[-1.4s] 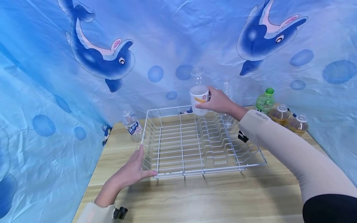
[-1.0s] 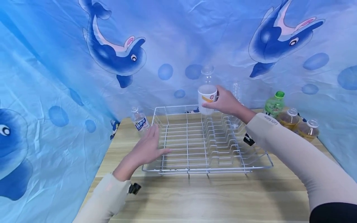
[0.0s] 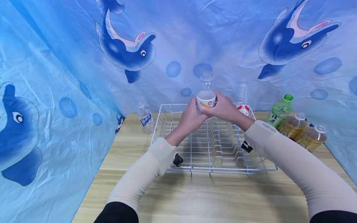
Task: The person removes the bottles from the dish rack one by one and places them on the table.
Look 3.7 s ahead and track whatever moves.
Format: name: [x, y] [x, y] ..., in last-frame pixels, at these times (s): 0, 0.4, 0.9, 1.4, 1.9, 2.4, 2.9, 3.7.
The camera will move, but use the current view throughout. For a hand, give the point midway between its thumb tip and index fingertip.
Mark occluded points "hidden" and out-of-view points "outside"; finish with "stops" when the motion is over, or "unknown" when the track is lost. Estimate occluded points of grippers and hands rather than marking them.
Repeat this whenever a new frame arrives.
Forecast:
clear bottle with white and orange label: [206, 98] [203, 100] [193, 99] [173, 98] [148, 103] [130, 116] [129, 124] hidden
left hand: [204, 105] [200, 106] [191, 105] [171, 104] [147, 109] [129, 121] [126, 128] unknown
right hand: [202, 103] [202, 109] [239, 132] [257, 147] [258, 150] [261, 149] [261, 149] unknown

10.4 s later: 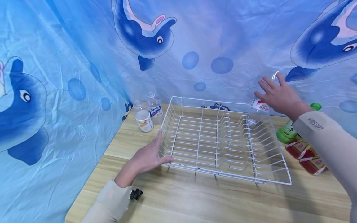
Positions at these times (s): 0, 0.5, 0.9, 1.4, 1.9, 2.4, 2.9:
clear bottle with red and white label: [262, 103] [252, 102] [239, 103] [233, 103] [224, 104] [223, 102] hidden
left hand: [163, 144] [165, 144] [179, 144] [197, 133] [205, 108] [213, 102] unknown
right hand: [264, 96] [255, 99] [243, 103] [233, 109] [224, 113] [221, 113] unknown

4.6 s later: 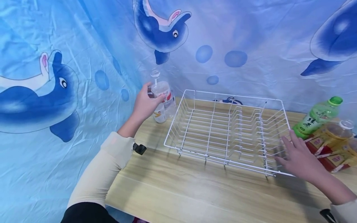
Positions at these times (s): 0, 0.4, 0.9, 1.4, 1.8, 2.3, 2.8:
clear bottle with red and white label: [162, 94] [152, 101] [142, 108] [144, 112] [143, 111] [144, 111] hidden
left hand: [155, 87] [144, 94] [135, 104] [136, 108] stops
right hand: [278, 148] [284, 148] [287, 152] stops

